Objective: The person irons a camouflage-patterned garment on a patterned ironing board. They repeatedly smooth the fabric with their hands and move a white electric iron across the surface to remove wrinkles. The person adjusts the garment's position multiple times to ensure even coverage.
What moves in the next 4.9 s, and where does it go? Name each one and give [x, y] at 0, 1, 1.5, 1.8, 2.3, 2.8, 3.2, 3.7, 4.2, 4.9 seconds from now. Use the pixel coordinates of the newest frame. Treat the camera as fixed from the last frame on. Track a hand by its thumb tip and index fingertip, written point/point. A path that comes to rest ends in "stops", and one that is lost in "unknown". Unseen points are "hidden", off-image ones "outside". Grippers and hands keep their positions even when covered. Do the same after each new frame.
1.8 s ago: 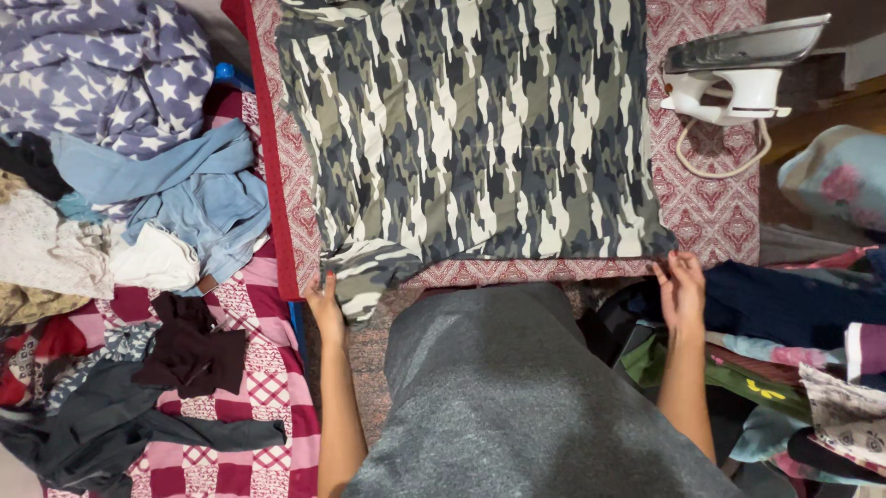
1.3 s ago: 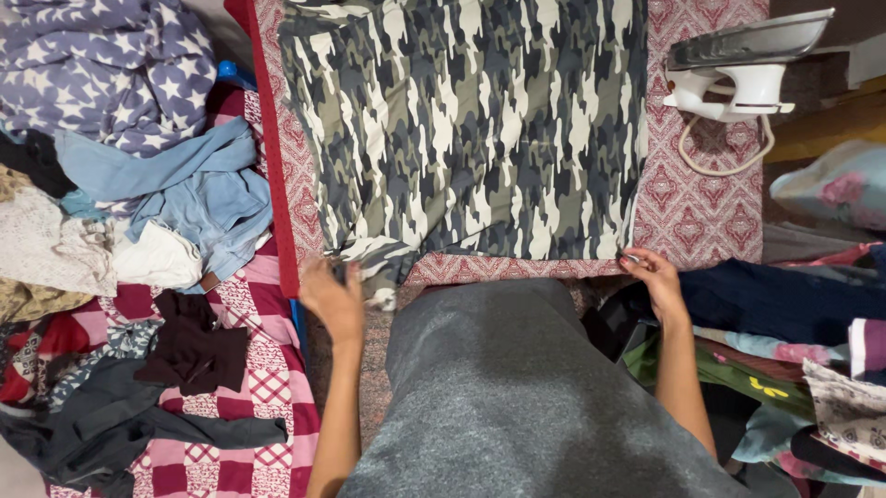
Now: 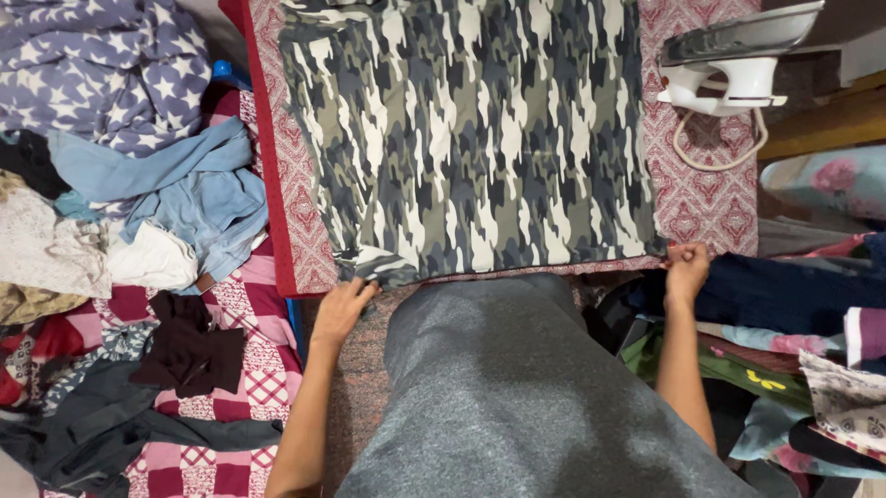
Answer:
camouflage T-shirt: [471, 138] [467, 136] [465, 128] [465, 134] [467, 138] [469, 127] [468, 125] [470, 117] [476, 121] [470, 114]
white electric iron: [731, 62] [731, 62] [731, 62] [731, 62] [731, 62] [731, 62] [731, 62] [731, 62] [731, 62] [709, 27]
left hand: [362, 296]/[372, 283] [336, 231]/[319, 235] [337, 223]/[319, 221] [389, 143]/[369, 114] [376, 29]/[364, 1] outside outside [371, 92]/[349, 70] [526, 190]/[518, 151] [453, 185]/[454, 162]
right hand: [673, 238]/[681, 243] [598, 199]/[627, 175] [581, 185]/[608, 158] [461, 173]/[460, 139] [502, 59]/[508, 20] outside outside [584, 53]/[609, 21] [627, 175]/[658, 154] [702, 40]/[738, 25]

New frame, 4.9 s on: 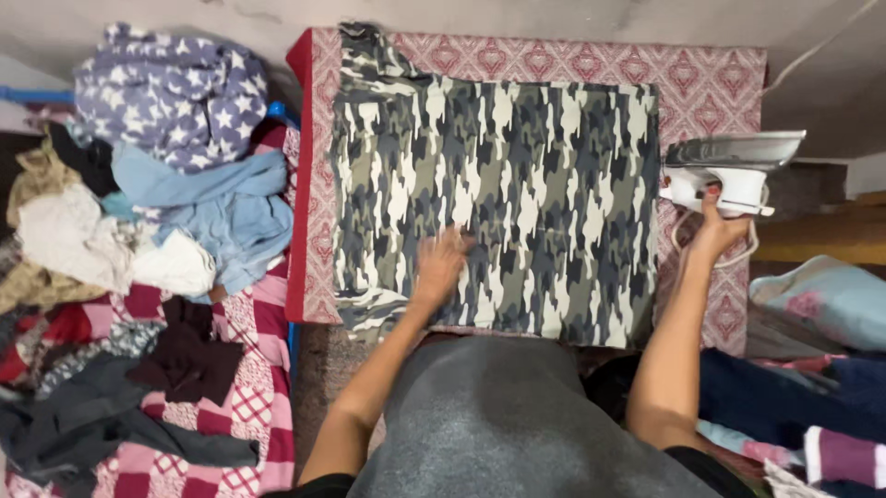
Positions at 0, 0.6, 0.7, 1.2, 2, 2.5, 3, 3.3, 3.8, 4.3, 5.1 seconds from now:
camouflage T-shirt: [493, 208] [493, 208] [493, 208] [493, 208] [493, 208] [478, 196] [468, 197] [460, 190] stops
white electric iron: [727, 172] [470, 207] [434, 208] [395, 150] [393, 148] [393, 168] [367, 141] [361, 124] [411, 190] [376, 121] [381, 149]
left hand: [464, 260]/[468, 239] [371, 234]/[359, 209] [373, 240]/[362, 214] [372, 248]/[362, 221] [372, 244]/[363, 222] [333, 113]/[315, 102] [318, 92]/[310, 83] [328, 156]/[322, 136] [330, 163]/[326, 139] [337, 182]/[331, 156] [321, 190]/[314, 168]
right hand: [718, 185]/[754, 179] [461, 199]/[476, 185] [414, 202]/[431, 185] [370, 133]/[397, 127] [367, 137]/[397, 122] [371, 165]/[390, 139] [342, 139]/[364, 115] [334, 118]/[361, 100] [389, 192]/[404, 168] [350, 118]/[377, 99] [350, 145]/[377, 128]

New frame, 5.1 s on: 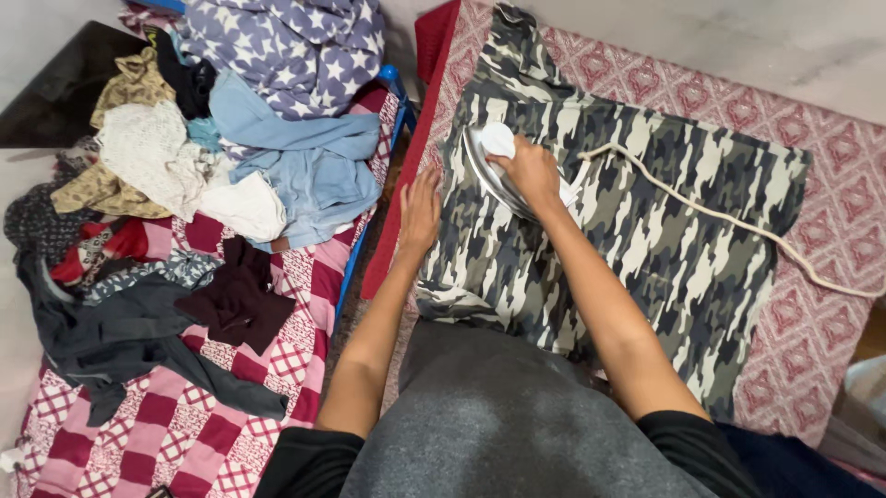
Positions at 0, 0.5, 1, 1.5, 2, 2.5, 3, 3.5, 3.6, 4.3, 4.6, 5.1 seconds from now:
white electric iron: [509, 166] [513, 207] [495, 145] [505, 174] [513, 234] [496, 193] [494, 214] [489, 237] [487, 234] [494, 256] [489, 245] [530, 252]
left hand: [437, 192]/[435, 168] [470, 99]/[464, 90] [449, 86]/[443, 71] [441, 172]/[436, 161] [433, 231]/[420, 226] [433, 236]/[426, 243] [422, 237]/[419, 243] [417, 238]/[416, 241] [420, 247]/[413, 246] [422, 281]/[411, 284] stops
right hand: [487, 157]/[515, 144] [499, 211]/[515, 188] [473, 143]/[504, 125] [485, 169]/[505, 151] [500, 231]/[515, 210] [475, 188]/[501, 175] [477, 213]/[498, 196] [471, 243]/[486, 218] [469, 239]/[486, 216] [480, 272]/[486, 247] [471, 260]/[484, 236] [512, 250]/[530, 231]

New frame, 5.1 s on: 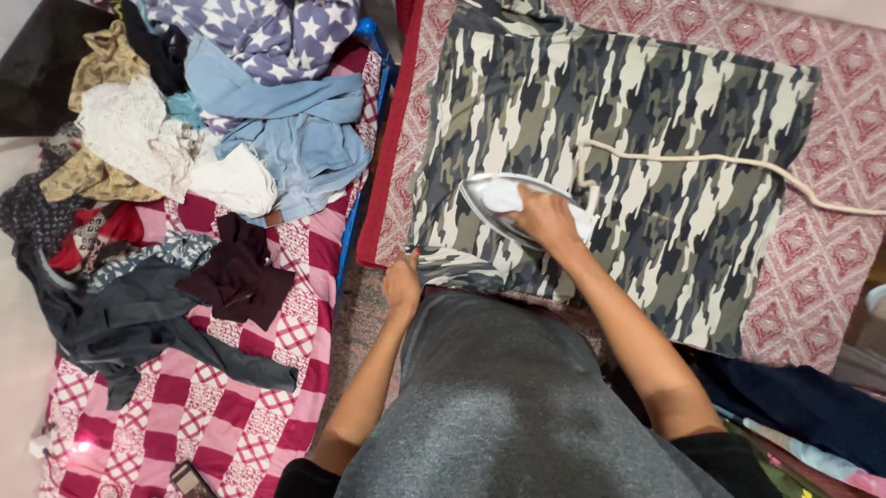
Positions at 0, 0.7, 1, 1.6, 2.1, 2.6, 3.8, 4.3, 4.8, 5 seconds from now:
white electric iron: [522, 212] [553, 181] [524, 105] [521, 123] [517, 144] [503, 82] [586, 64] [597, 166] [619, 113] [628, 72]
left hand: [415, 251]/[405, 259] [480, 172]/[471, 140] [477, 175]/[469, 143] [474, 174]/[467, 141] [468, 176]/[457, 140] [467, 173]/[460, 138] [514, 102]/[513, 65] stops
right hand: [503, 211]/[520, 189] [537, 165]/[563, 132] [512, 87]/[545, 57] [508, 102]/[535, 69] [503, 129]/[532, 100] [486, 53]/[517, 24] [589, 19]/[614, 40] [597, 142]/[621, 156] [621, 79]/[640, 97] [634, 31]/[653, 50]

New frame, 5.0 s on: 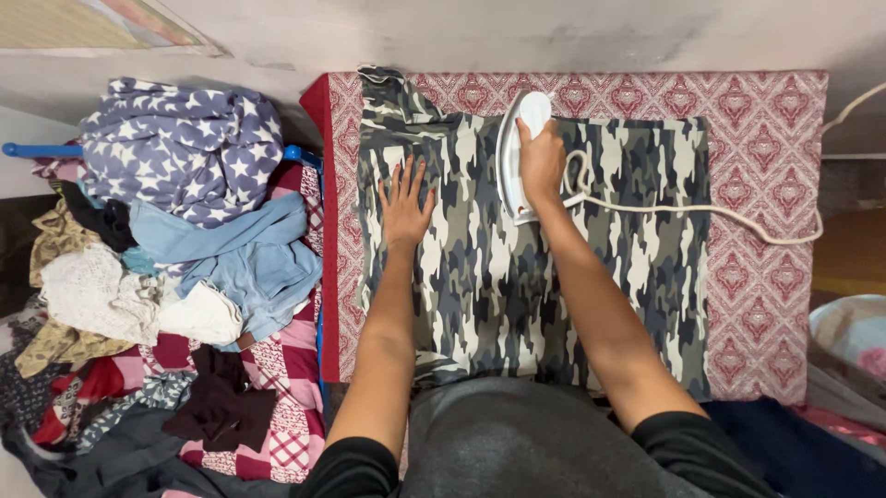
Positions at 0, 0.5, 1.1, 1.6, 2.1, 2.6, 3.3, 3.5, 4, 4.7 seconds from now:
white electric iron: [526, 155] [541, 223] [566, 212] [572, 177] [607, 267] [602, 155] [624, 264] [626, 248] [642, 160] [651, 273]
left hand: [431, 192]/[421, 162] [430, 193]/[420, 162] [430, 194]/[420, 163] [428, 190]/[420, 160] [460, 198]/[452, 167] [520, 215]/[517, 184] [517, 214]/[517, 183] [517, 215]/[517, 184] [516, 216]/[513, 185] [514, 222]/[506, 187]
right hand: [519, 123]/[544, 132] [531, 203]/[556, 204] [557, 186]/[582, 188] [568, 147]/[595, 154] [602, 242]/[629, 251] [603, 121]/[627, 135] [620, 239]/[648, 246] [626, 224]/[660, 229] [644, 127]/[670, 136] [674, 250]/[659, 259]

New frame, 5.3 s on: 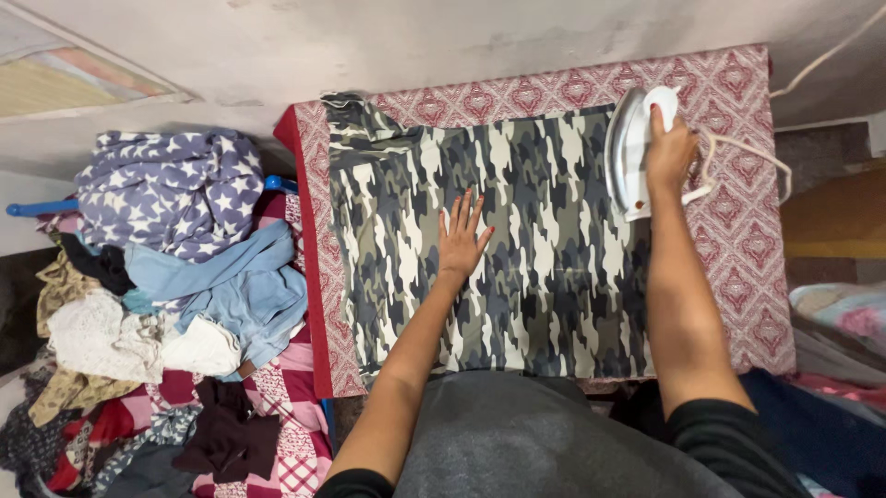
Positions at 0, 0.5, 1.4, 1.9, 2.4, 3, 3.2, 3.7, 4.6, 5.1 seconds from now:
white electric iron: [642, 149] [656, 207] [654, 179] [656, 142] [656, 226] [686, 316] [671, 309] [522, 193] [529, 298] [507, 219]
left hand: [492, 229]/[480, 196] [491, 232]/[477, 201] [457, 255]/[450, 227] [457, 259]/[451, 232] [454, 273]/[447, 246] [451, 293]/[446, 266] [449, 299]/[446, 272] [444, 305]/[439, 278] [441, 302]/[435, 275] [440, 303]/[431, 275]
right hand: [655, 108]/[662, 126] [671, 171]/[681, 181] [671, 140]/[683, 156] [671, 99]/[681, 109] [671, 194]/[681, 199] [685, 294]/[697, 293] [668, 287]/[681, 285] [508, 195]/[515, 166] [500, 320]/[511, 281] [472, 226]/[500, 194]

